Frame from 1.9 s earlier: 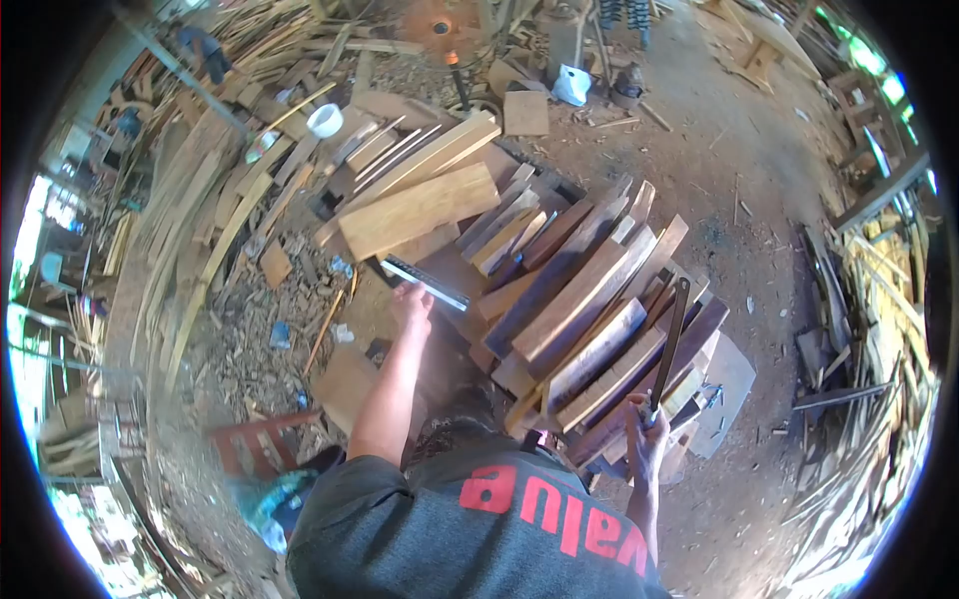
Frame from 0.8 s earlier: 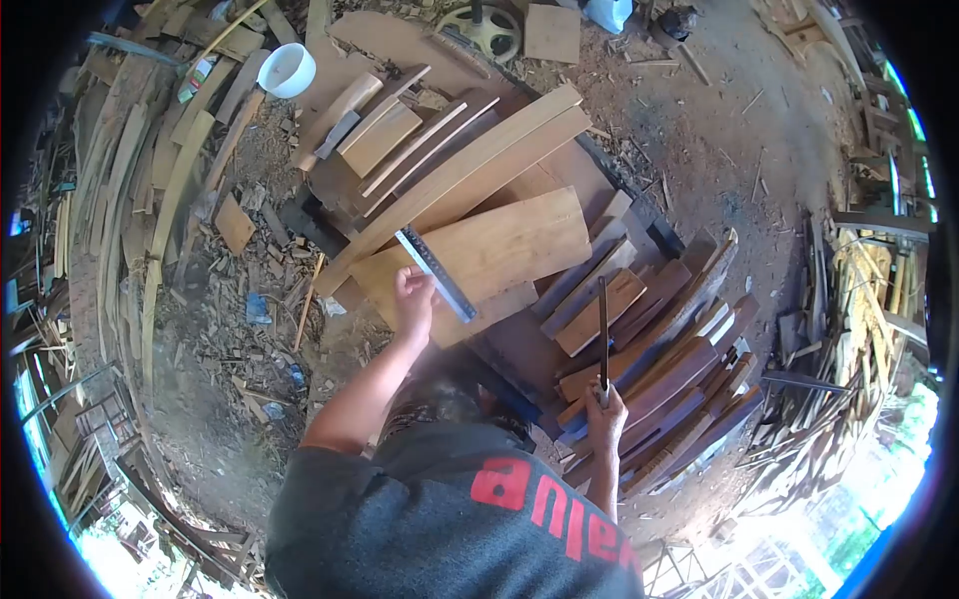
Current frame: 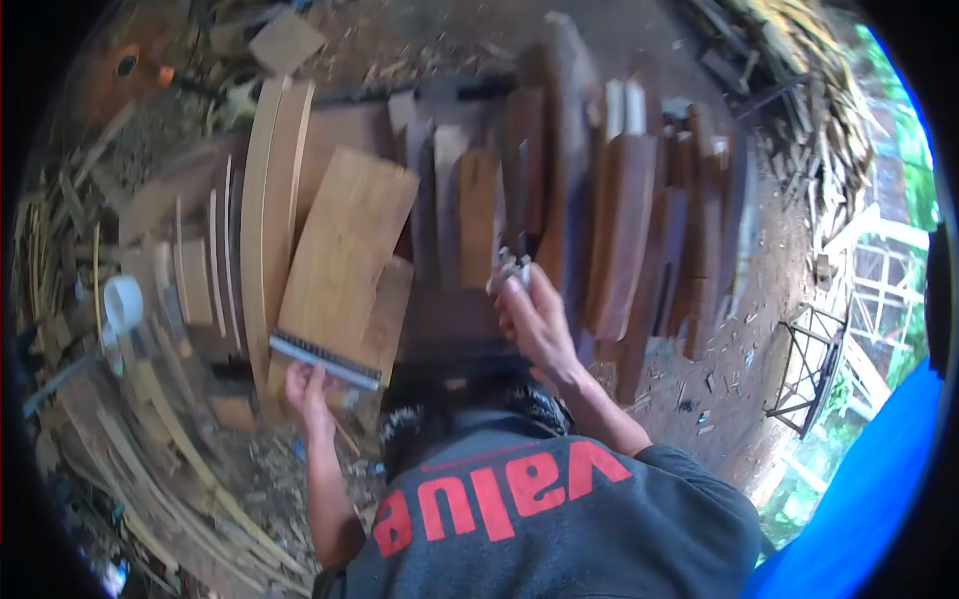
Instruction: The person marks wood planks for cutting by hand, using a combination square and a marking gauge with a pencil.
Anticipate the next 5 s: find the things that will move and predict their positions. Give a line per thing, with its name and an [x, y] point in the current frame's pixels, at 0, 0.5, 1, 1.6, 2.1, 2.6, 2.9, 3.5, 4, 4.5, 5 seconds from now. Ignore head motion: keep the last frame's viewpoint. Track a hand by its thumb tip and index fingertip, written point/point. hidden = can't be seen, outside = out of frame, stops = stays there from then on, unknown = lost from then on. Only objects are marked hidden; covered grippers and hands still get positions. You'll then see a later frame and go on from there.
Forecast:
black and silver metal ruler: [325, 359] [328, 361] [315, 398] [306, 386] [303, 381] [313, 395] stops
hacksaw blade with cloth-wrapped handle: [505, 240] [418, 258] [423, 288] [427, 344] [447, 350] [587, 429] [472, 395] [357, 374] [328, 385] [315, 395] [317, 400]
left hand: [317, 364]/[308, 358] [316, 364]/[310, 360] [304, 398]/[297, 394] [296, 392]/[288, 377] [292, 389]/[286, 372] [304, 399]/[296, 385] [306, 400]/[298, 394] [302, 403]/[294, 397] [299, 398]/[298, 398] stops
right hand: [507, 281]/[498, 280] [428, 339]/[423, 322] [429, 345]/[423, 329] [426, 359]/[429, 350] [439, 366]/[448, 364] [537, 445]/[541, 440] [467, 441]/[466, 428] [406, 419]/[405, 413] [385, 424]/[380, 415] [379, 431]/[366, 417] [379, 432]/[368, 419]

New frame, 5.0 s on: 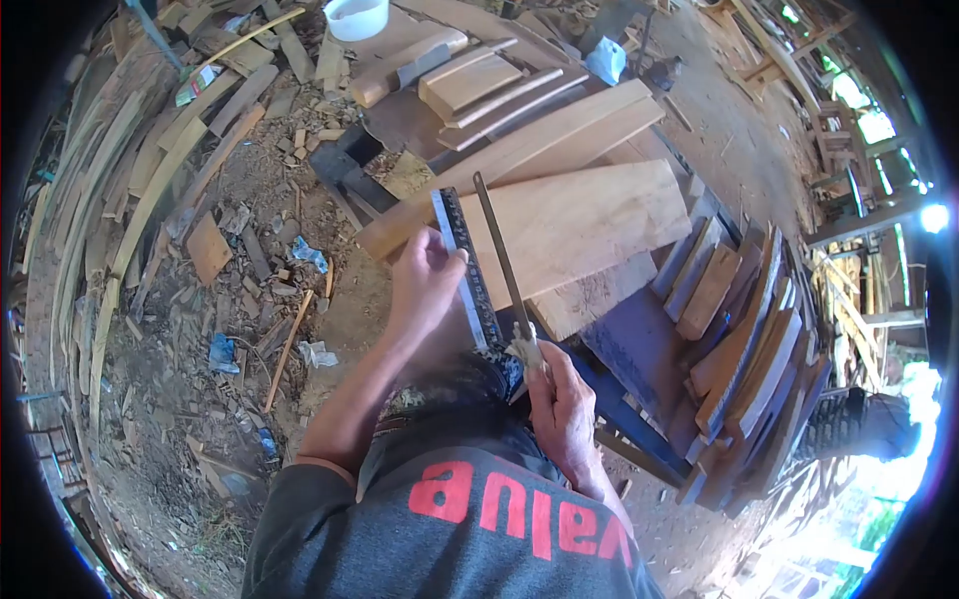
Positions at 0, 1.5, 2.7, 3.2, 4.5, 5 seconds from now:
hacksaw blade with cloth-wrapped handle: [505, 270] [485, 258] [484, 261] [483, 285] [486, 280] [483, 259]
right hand: [535, 372]/[539, 345] [521, 355]/[519, 327] [510, 362]/[513, 327] [516, 390]/[520, 362] [512, 384]/[517, 356] [504, 367]/[509, 335]

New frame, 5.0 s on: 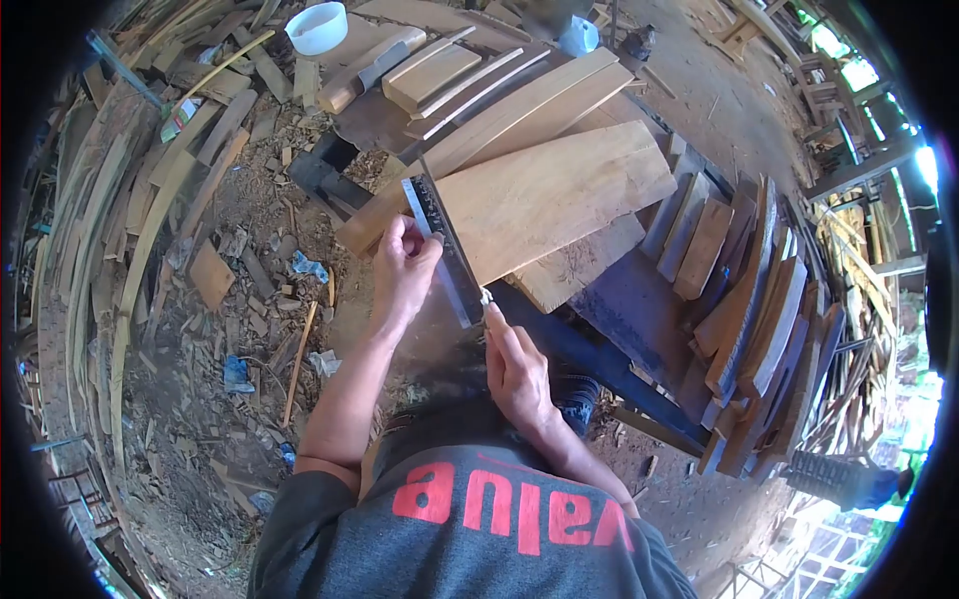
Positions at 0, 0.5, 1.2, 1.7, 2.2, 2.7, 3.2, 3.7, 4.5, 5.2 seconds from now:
black and silver metal ruler: [444, 250] [444, 251] [445, 251] [393, 248] [429, 245] [441, 242] [439, 241] stops
hacksaw blade with cloth-wrapped handle: [457, 238] [459, 248] [465, 258] [608, 319] [593, 249] [471, 232] [456, 228] [451, 216] stops
left hand: [438, 237]/[427, 238] [437, 236]/[424, 239] [438, 237]/[426, 239] [385, 226]/[377, 230] [421, 225]/[415, 229] [432, 230]/[423, 230] stops
right hand: [493, 344]/[492, 311] [497, 352]/[497, 322] [499, 358]/[502, 330] [597, 413]/[608, 395] [600, 353]/[614, 326] [516, 324]/[518, 280] [502, 321]/[496, 284] [500, 310]/[492, 270] [502, 311]/[493, 273] [492, 307]/[487, 263]

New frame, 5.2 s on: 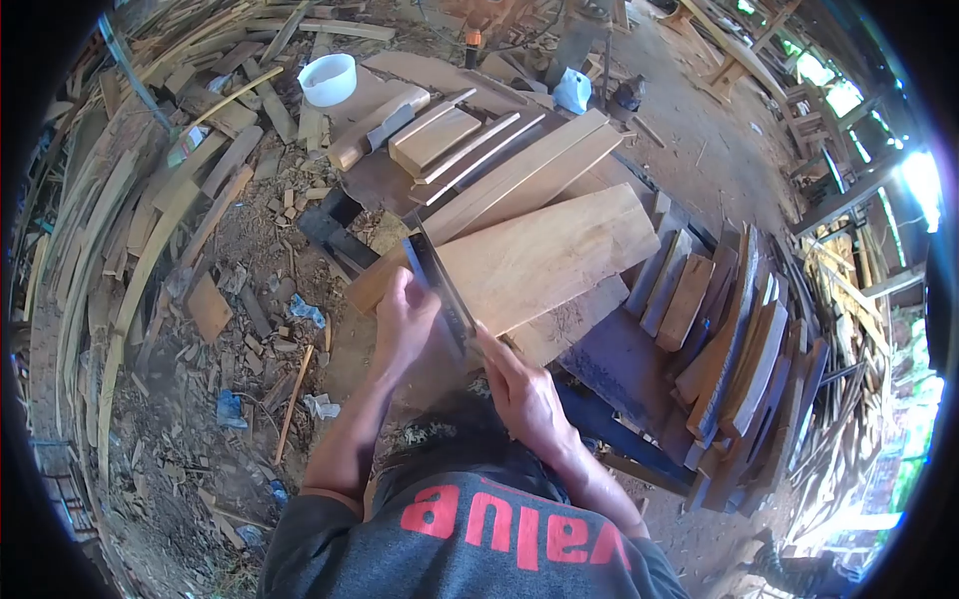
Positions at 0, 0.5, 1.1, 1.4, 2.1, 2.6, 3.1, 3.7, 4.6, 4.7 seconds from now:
hacksaw blade with cloth-wrapped handle: [453, 288] [446, 276] [446, 276] [443, 266] [452, 295] [453, 295] [452, 295] [451, 288] stops
right hand: [487, 365]/[484, 326] [479, 350]/[476, 310] [477, 355]/[474, 316] [479, 339]/[475, 300] [482, 376]/[481, 337] [484, 376]/[482, 334] [486, 379]/[484, 337] [486, 368]/[482, 330] [491, 369]/[487, 334] [495, 365]/[490, 328]

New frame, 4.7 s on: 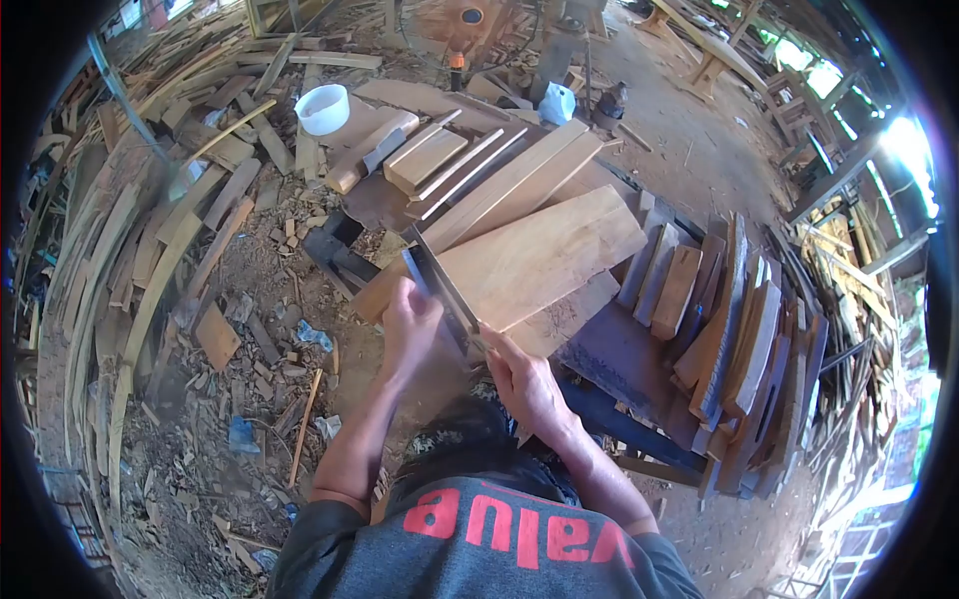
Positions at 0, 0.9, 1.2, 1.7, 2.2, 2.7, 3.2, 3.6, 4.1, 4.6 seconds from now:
black and silver metal ruler: [437, 304] [439, 304] [439, 305] [441, 310] [426, 319] [471, 322] [596, 315] stops
hacksaw blade with cloth-wrapped handle: [451, 288] [446, 286] [444, 276] [485, 331] [591, 310] [604, 310] [622, 312] [616, 310] [617, 312] [453, 308]
left hand: [434, 299]/[421, 300] [433, 298]/[425, 297] [436, 299]/[425, 299] [433, 295]/[421, 298] [422, 304]/[413, 307] [469, 307]/[459, 310] [591, 305]/[583, 287] [425, 292]/[395, 264] [422, 268]/[407, 260] [443, 311]/[436, 307]
right hand: [493, 358]/[486, 324] [482, 357]/[476, 323] [482, 345]/[475, 313] [535, 409]/[526, 379] [599, 389]/[605, 365] [607, 384]/[610, 363] [616, 392]/[623, 368] [615, 391]/[620, 368] [613, 388]/[619, 366] [501, 396]/[505, 366]

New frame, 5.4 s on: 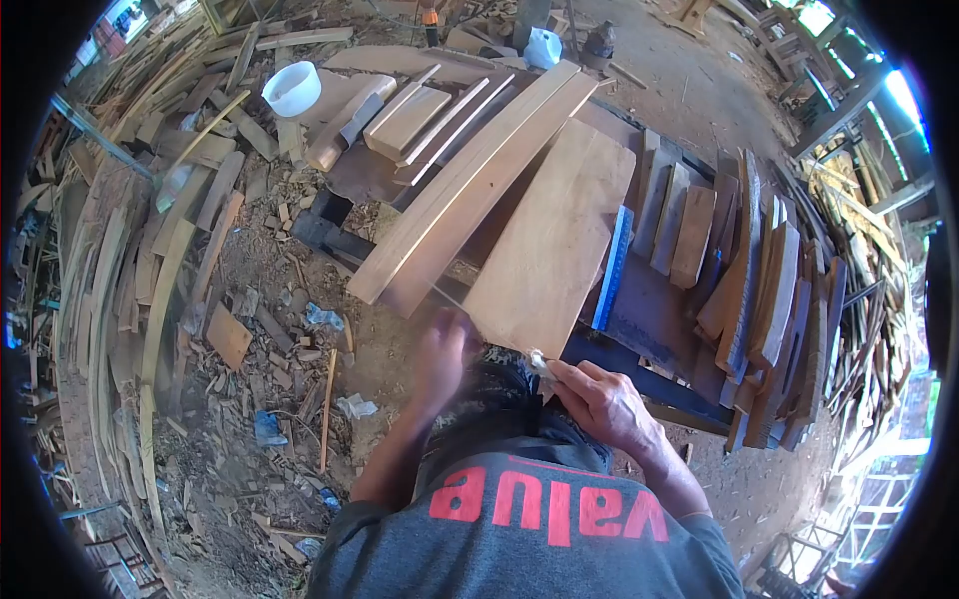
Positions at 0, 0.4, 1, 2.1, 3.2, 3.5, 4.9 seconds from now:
hacksaw blade with cloth-wrapped handle: [489, 326] [487, 319] [475, 307] [458, 244] [446, 262] [435, 247] [427, 228]
wide light wooden plank: [551, 240] [551, 239] [555, 237] [538, 209] stops
left hand: [460, 315]/[470, 321] [455, 324]/[466, 317] [456, 308]/[470, 312] [399, 215]/[413, 240] [398, 221]/[418, 232] stops
right hand: [558, 392]/[554, 366] [564, 375]/[556, 352] [552, 364]/[543, 344] [504, 338]/[515, 336] [492, 342]/[510, 340] [482, 326]/[500, 324] [476, 306]/[493, 308]

